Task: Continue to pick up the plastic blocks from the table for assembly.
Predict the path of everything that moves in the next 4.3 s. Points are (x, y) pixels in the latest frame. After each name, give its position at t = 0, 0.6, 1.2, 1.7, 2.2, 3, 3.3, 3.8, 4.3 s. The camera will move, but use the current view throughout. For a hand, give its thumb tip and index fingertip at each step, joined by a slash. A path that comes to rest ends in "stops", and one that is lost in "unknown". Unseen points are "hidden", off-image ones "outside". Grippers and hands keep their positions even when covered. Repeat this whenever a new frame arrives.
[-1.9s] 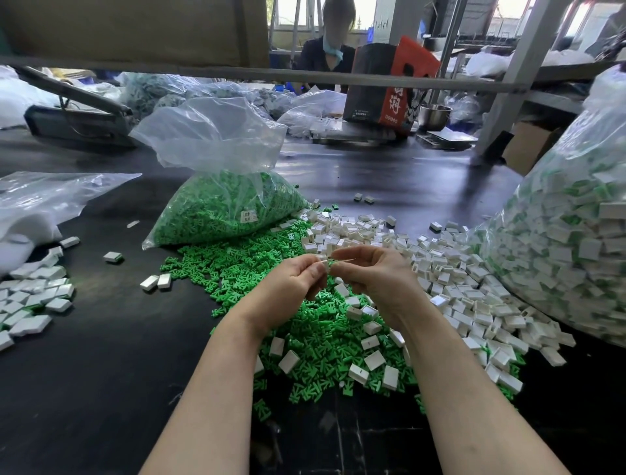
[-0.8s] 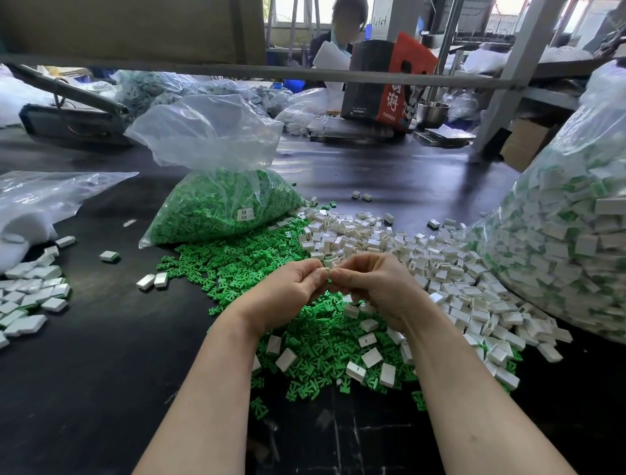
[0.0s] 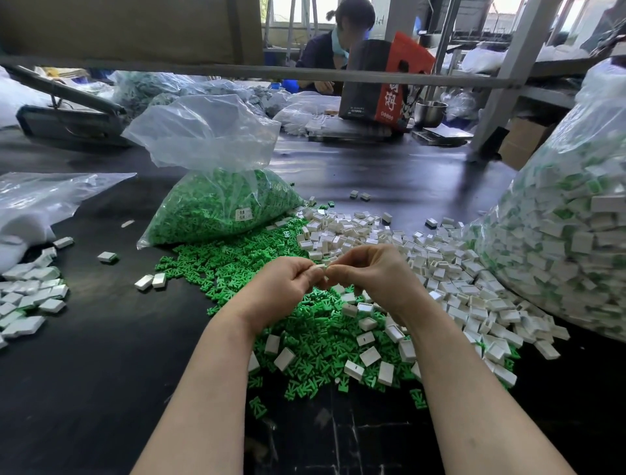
white plastic block with green insert: (323, 266) (333, 255) (329, 249) (329, 255) (332, 256) (333, 246) (331, 248) (325, 260) (325, 259)
left hand: (323, 269)/(329, 288) (332, 260)/(335, 252) (328, 253)/(331, 246) (330, 262)/(334, 255) (328, 262)/(338, 255) (326, 248)/(334, 271) (325, 245)/(331, 269) (324, 263)/(330, 279) (322, 263)/(326, 278)
right hand: (325, 271)/(327, 273) (344, 239)/(334, 256) (330, 259)/(336, 251) (334, 258)/(330, 251) (336, 253)/(336, 261) (339, 240)/(332, 258) (334, 241)/(334, 263) (328, 264)/(326, 281) (325, 263)/(328, 281)

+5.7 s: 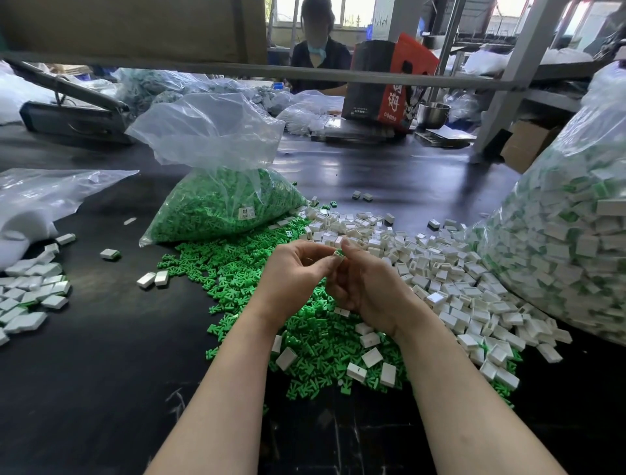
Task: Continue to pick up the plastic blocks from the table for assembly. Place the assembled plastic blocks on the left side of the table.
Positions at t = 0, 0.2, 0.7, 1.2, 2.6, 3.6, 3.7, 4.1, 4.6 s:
white plastic block with green insert: (337, 253) (335, 254) hidden hidden hidden (178, 278) stops
white plastic block: hidden hidden hidden hidden hidden hidden hidden (335, 253) (304, 245)
left hand: (339, 257)/(344, 254) (332, 256)/(340, 260) (336, 252)/(337, 261) (334, 253)/(337, 261) (205, 247)/(199, 253) (324, 260)/(328, 258) (330, 267)/(334, 265) (336, 250)/(335, 256) (304, 243)/(300, 237)
right hand: (338, 239)/(330, 271) (334, 242)/(325, 270) (327, 245)/(310, 273) (328, 245)/(318, 270) (356, 235)/(348, 261) (342, 268)/(346, 262) (339, 267)/(342, 262) (335, 254)/(334, 248) (298, 293)/(295, 279)

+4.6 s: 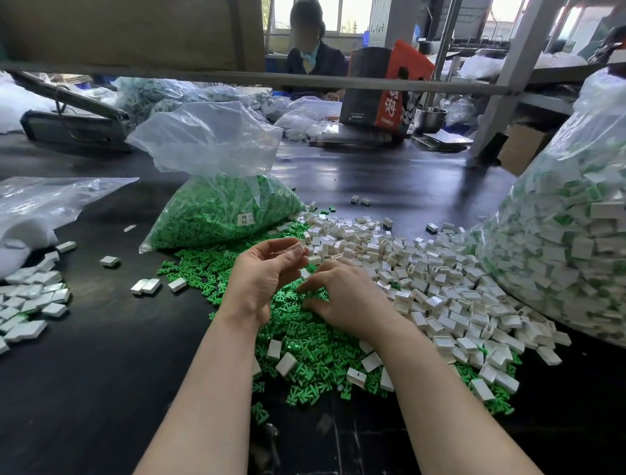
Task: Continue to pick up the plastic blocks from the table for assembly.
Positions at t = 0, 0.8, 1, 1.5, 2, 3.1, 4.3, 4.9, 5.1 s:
white plastic block: (303, 251) (312, 246) (315, 246) (321, 247) (322, 250) (324, 268) (324, 259) stops
small green plastic clip: hidden (335, 241) (335, 241) (328, 245) (325, 251) (326, 268) (326, 262) stops
left hand: (303, 249)/(298, 242) (312, 253)/(309, 242) (314, 252)/(310, 242) (321, 253)/(322, 244) (323, 254)/(322, 245) (321, 276)/(323, 266) (320, 267)/(321, 255) (319, 260)/(319, 253) (319, 261)/(318, 253)
right hand: (297, 299)/(294, 284) (329, 252)/(331, 240) (333, 248)/(332, 243) (330, 248)/(334, 241) (325, 255)/(328, 251) (325, 277)/(328, 277) (330, 261)/(331, 263) (329, 256)/(332, 250) (324, 260)/(328, 255)

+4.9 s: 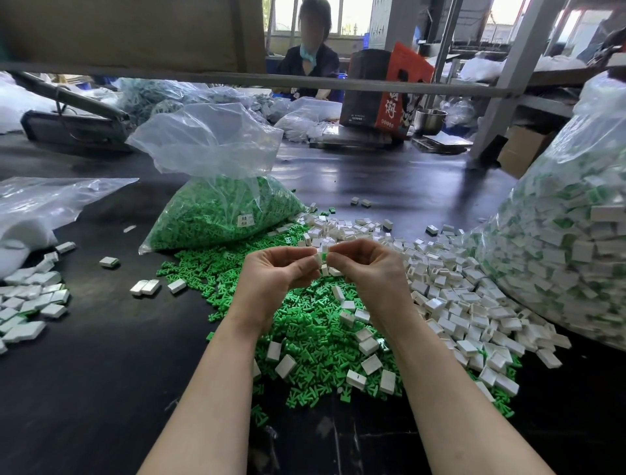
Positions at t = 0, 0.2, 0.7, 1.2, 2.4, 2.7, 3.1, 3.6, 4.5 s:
white plastic block: (321, 256) (320, 257) (322, 264) (323, 278) (323, 270) (325, 269) (326, 271) (326, 270) (324, 265)
small green plastic clip: (325, 257) (323, 260) (323, 268) hidden (325, 270) (328, 269) (328, 271) (328, 270) (327, 266)
left hand: (318, 262)/(319, 255) (318, 262)/(318, 255) (318, 269)/(321, 260) (318, 283)/(321, 277) (322, 271)/(319, 289) (324, 271)/(326, 287) (327, 276)/(327, 289) (328, 276)/(337, 286) (324, 268)/(327, 286)
right hand: (328, 257)/(331, 252) (323, 262)/(327, 256) (325, 271)/(325, 275) (319, 284)/(323, 287) (325, 275)/(327, 284) (327, 274)/(330, 289) (324, 281)/(321, 292) (324, 279)/(320, 292) (327, 270)/(323, 287)

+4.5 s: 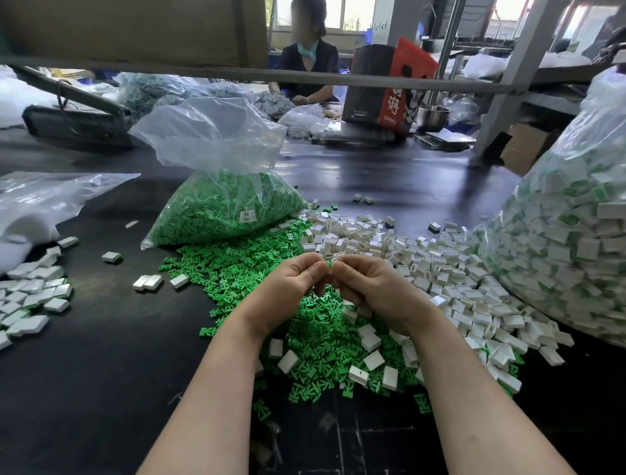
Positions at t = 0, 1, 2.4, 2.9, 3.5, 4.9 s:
white plastic block: (327, 261) (336, 257) (341, 261) stops
small green plastic clip: (330, 262) (340, 255) stops
left hand: (327, 264)/(329, 282) (335, 262)/(337, 261) (340, 266)/(346, 255) (340, 266)/(346, 255) (342, 264)/(349, 260) (341, 263)/(352, 264)
right hand: (329, 266)/(325, 283) (353, 239)/(338, 278) (344, 237)/(328, 273) (342, 241)/(323, 269) (342, 237)/(334, 275) (339, 245)/(331, 277)

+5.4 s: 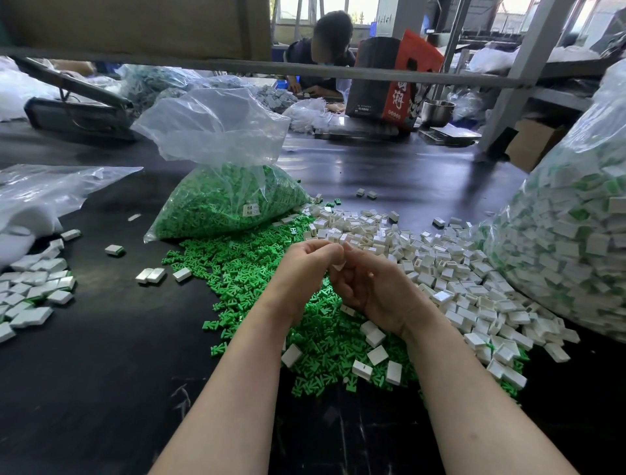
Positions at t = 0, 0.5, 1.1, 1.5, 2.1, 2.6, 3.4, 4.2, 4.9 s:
white plastic block: (339, 264) (336, 266) (338, 262) (339, 259) (337, 249) (340, 254) hidden hidden hidden
left hand: (344, 256)/(349, 266) (345, 254)/(349, 265) (342, 256)/(344, 269) (338, 255)/(345, 258) (329, 251)/(341, 240) (330, 260)/(341, 248) (299, 252)/(308, 244) (321, 263)/(327, 258) (304, 254)/(307, 250)
right hand: (339, 245)/(327, 266) (335, 255)/(325, 268) (338, 240)/(318, 266) (344, 239)/(327, 263) (337, 257)/(337, 258) (332, 268)/(337, 275) (336, 261)/(334, 264) (329, 263)/(328, 266) (332, 257)/(329, 262)

